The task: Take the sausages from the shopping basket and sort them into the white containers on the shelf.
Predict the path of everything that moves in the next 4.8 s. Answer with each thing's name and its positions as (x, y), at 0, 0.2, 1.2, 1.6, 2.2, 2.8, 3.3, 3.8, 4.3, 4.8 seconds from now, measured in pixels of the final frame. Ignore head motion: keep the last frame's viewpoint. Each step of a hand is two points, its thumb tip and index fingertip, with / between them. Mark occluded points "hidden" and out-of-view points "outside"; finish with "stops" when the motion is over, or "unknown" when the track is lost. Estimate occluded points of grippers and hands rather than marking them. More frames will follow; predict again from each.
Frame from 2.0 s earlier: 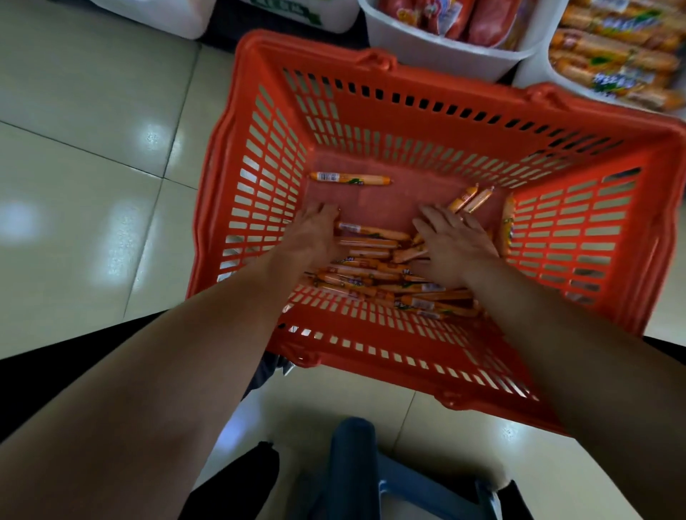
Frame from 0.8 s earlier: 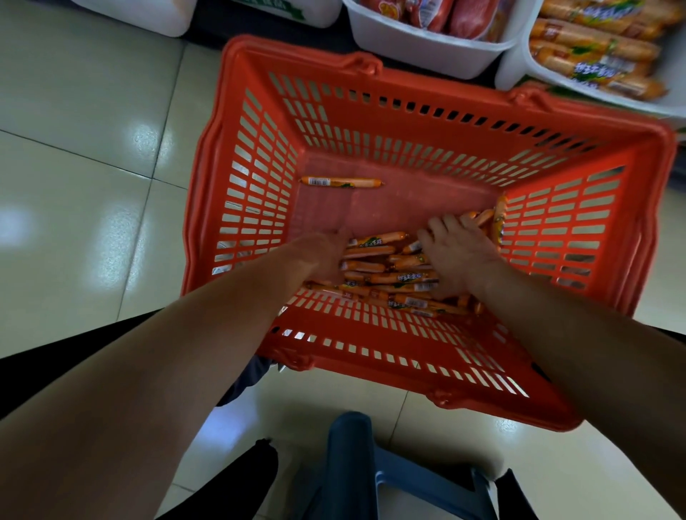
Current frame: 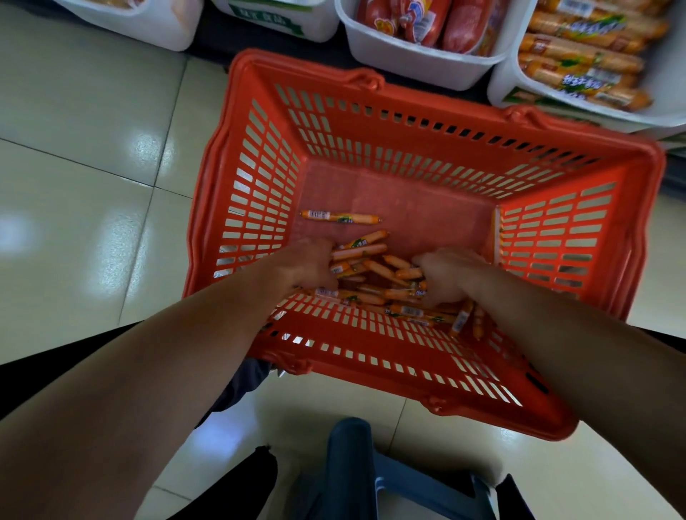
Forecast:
bunch of orange sausages: (338, 257) (326, 249) (359, 69) (397, 37) (407, 12) (402, 33) outside outside (629, 20) (627, 28)
bunch of orange sausages: (418, 277) (407, 270) outside (614, 12) (593, 23) (590, 25) (618, 23) (616, 11) hidden hidden
left hand: (337, 286)/(341, 253) (335, 280)/(332, 242) (373, 125)/(346, 76) (408, 83)/(394, 32) (419, 53)/outside (416, 75)/(399, 17) (457, 41)/outside (524, 21)/outside (605, 43)/outside (624, 65)/outside
right hand: (419, 305)/(420, 281) (411, 300)/(414, 280) outside (617, 58)/(637, 21) (585, 78)/(607, 9) (547, 59)/outside (624, 90)/outside (613, 40)/(601, 29) outside outside

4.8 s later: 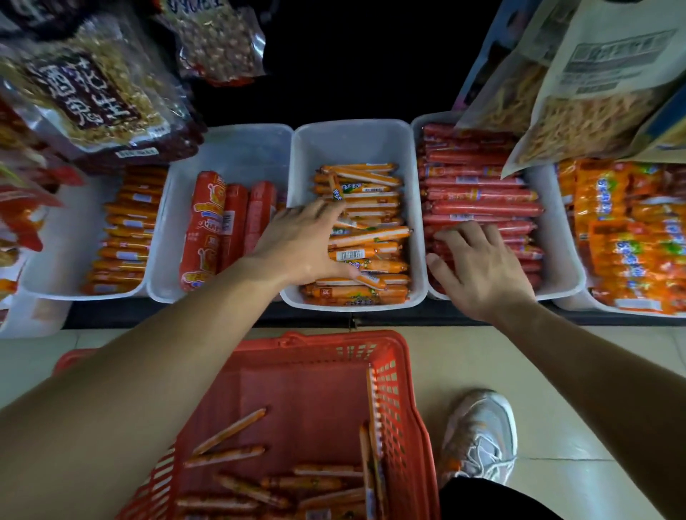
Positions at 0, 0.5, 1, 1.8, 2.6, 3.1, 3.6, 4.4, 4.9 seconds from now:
orange sausage stick: (337, 191) (337, 191) (337, 191) (302, 190) (304, 167) hidden hidden hidden hidden
left hand: (361, 275)/(346, 202) (384, 256)/(373, 210) (362, 258)/(354, 210) (313, 206)/(309, 191) (257, 228)/(255, 215) (367, 266)/(360, 218) (354, 274)/(353, 215) (324, 272)/(321, 214) outside/(160, 468)
right hand: (431, 254)/(441, 239) (432, 254)/(441, 241) (432, 253)/(442, 243) (431, 256)/(441, 237) (314, 203)/(310, 205) (368, 253)/(367, 221) (357, 277)/(369, 208) (361, 258)/(361, 216) (260, 493)/(274, 424)

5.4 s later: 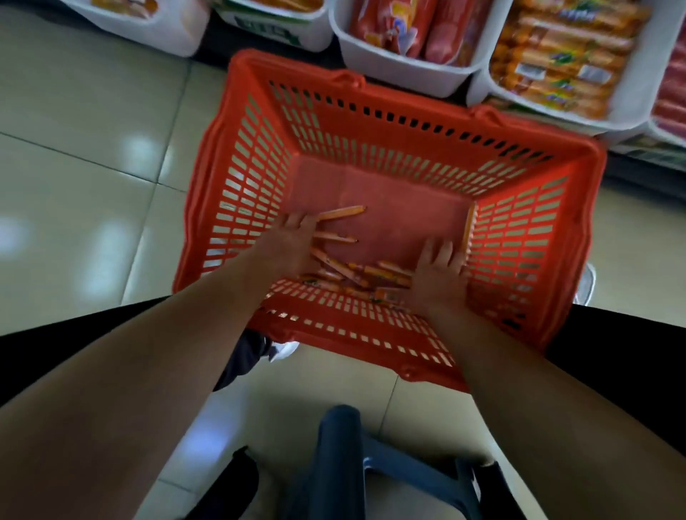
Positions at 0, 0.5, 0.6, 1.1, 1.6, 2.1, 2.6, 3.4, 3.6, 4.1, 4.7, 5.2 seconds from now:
bunch of orange sausages: (324, 238) (332, 239) (330, 244) (334, 255) (337, 265) (337, 240) (336, 214) (342, 211) (341, 211) (333, 202) (332, 180) (379, 39)
bunch of orange sausages: (390, 279) (390, 279) (390, 279) (379, 276) (383, 275) (394, 251) (402, 221) (387, 217) (385, 216) (405, 210) (487, 198) (612, 31)
orange sausage stick: hidden hidden hidden hidden hidden hidden hidden hidden hidden hidden (392, 172) (369, 231)
left hand: (325, 267)/(312, 212) (325, 254)/(320, 206) (329, 260)/(321, 213) (326, 270)/(331, 239) (316, 292)/(331, 245) (321, 284)/(332, 211) (326, 245)/(324, 192) (341, 238)/(328, 210) (342, 238)/(329, 212) (331, 231)/(319, 212) (318, 226)/(305, 195) (360, 104)/(351, 67)
right hand: (386, 293)/(436, 239) (410, 257)/(444, 236) (415, 249)/(445, 237) (378, 302)/(389, 262) (392, 310)/(386, 249) (400, 294)/(398, 216) (407, 261)/(425, 198) (391, 248)/(407, 215) (386, 248)/(407, 219) (399, 242)/(414, 219) (482, 255)/(500, 213) (599, 108)/(636, 55)

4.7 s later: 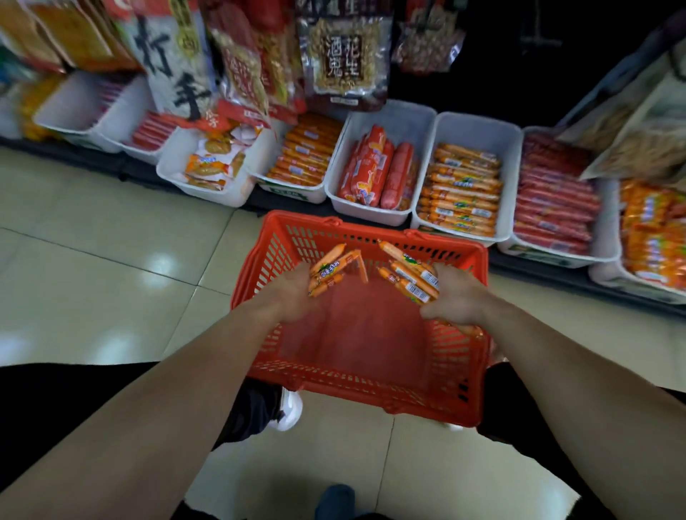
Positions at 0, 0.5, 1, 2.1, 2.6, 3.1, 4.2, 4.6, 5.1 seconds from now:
bunch of orange sausages: (326, 272) (348, 206) (370, 184) (411, 184) (475, 182) (477, 184) (470, 179) hidden hidden
bunch of orange sausages: (418, 281) (468, 199) (457, 197) (463, 200) (470, 210) (470, 210) hidden hidden hidden
orange sausage stick: (361, 268) (332, 313) stops
left hand: (317, 300)/(310, 282) (340, 234)/(335, 217) (366, 208)/(361, 188) (399, 211)/(397, 193) (457, 193)/(471, 176) (469, 191)/(469, 170) (437, 196)/(436, 179) (463, 194)/(464, 172) (456, 197)/(462, 173)
right hand: (419, 314)/(426, 289) (471, 233)/(481, 209) (450, 221)/(454, 186) (476, 207)/(468, 193) (518, 226)/(521, 224) (516, 215)/(519, 223) (474, 222)/(477, 213) (470, 200)/(482, 177) (473, 204)/(476, 183)

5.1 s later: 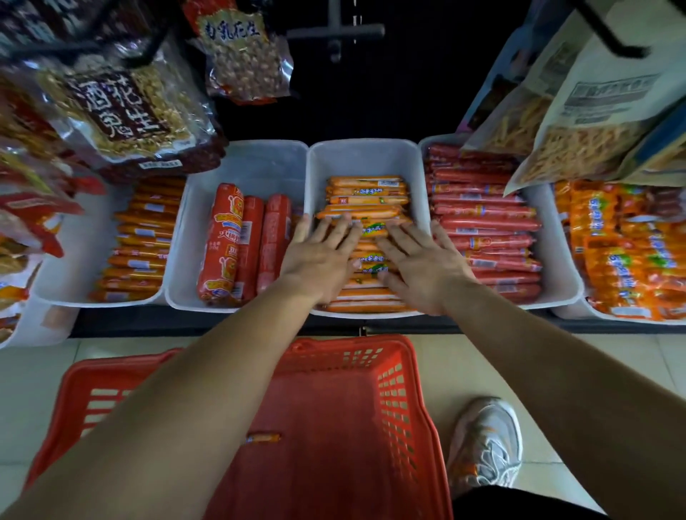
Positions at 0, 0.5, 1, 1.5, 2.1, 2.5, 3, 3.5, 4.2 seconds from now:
orange sausage stick: (255, 437) (255, 437) (240, 437) (264, 433) (368, 240) hidden hidden hidden hidden
left hand: (358, 254)/(358, 217) (214, 387)/(217, 381) (188, 478)/(187, 457) (189, 449)/(190, 423) (269, 330)/(275, 314) (317, 262)/(322, 238) (363, 216)/(331, 182) (359, 205)/(345, 195) (361, 192)/(342, 187)
right hand: (380, 264)/(379, 228) (289, 367)/(287, 339) (265, 446)/(261, 424) (277, 429)/(276, 422) (377, 281)/(388, 239) (345, 251)/(358, 211) (380, 225)/(378, 188) (371, 210)/(369, 184) (366, 223)/(362, 186)

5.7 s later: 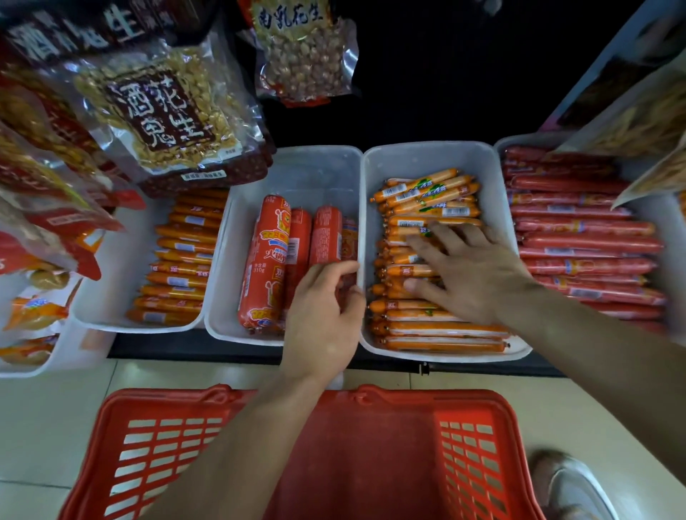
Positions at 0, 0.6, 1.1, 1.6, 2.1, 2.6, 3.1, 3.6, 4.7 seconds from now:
left hand: (356, 286)/(358, 261) (371, 267)/(375, 242) (425, 247)/(404, 234) (422, 235)/(407, 232) (424, 194)/(399, 193) (420, 174)/(407, 171) (427, 234)/(407, 230) (424, 267)/(415, 240) (414, 263)/(397, 243)
right hand: (407, 277)/(410, 229) (414, 265)/(408, 211) (445, 237)/(438, 193) (441, 233)/(419, 195) (449, 221)/(422, 178) (445, 224)/(433, 170) (441, 214)/(446, 172) (437, 311)/(426, 255) (445, 267)/(434, 222)

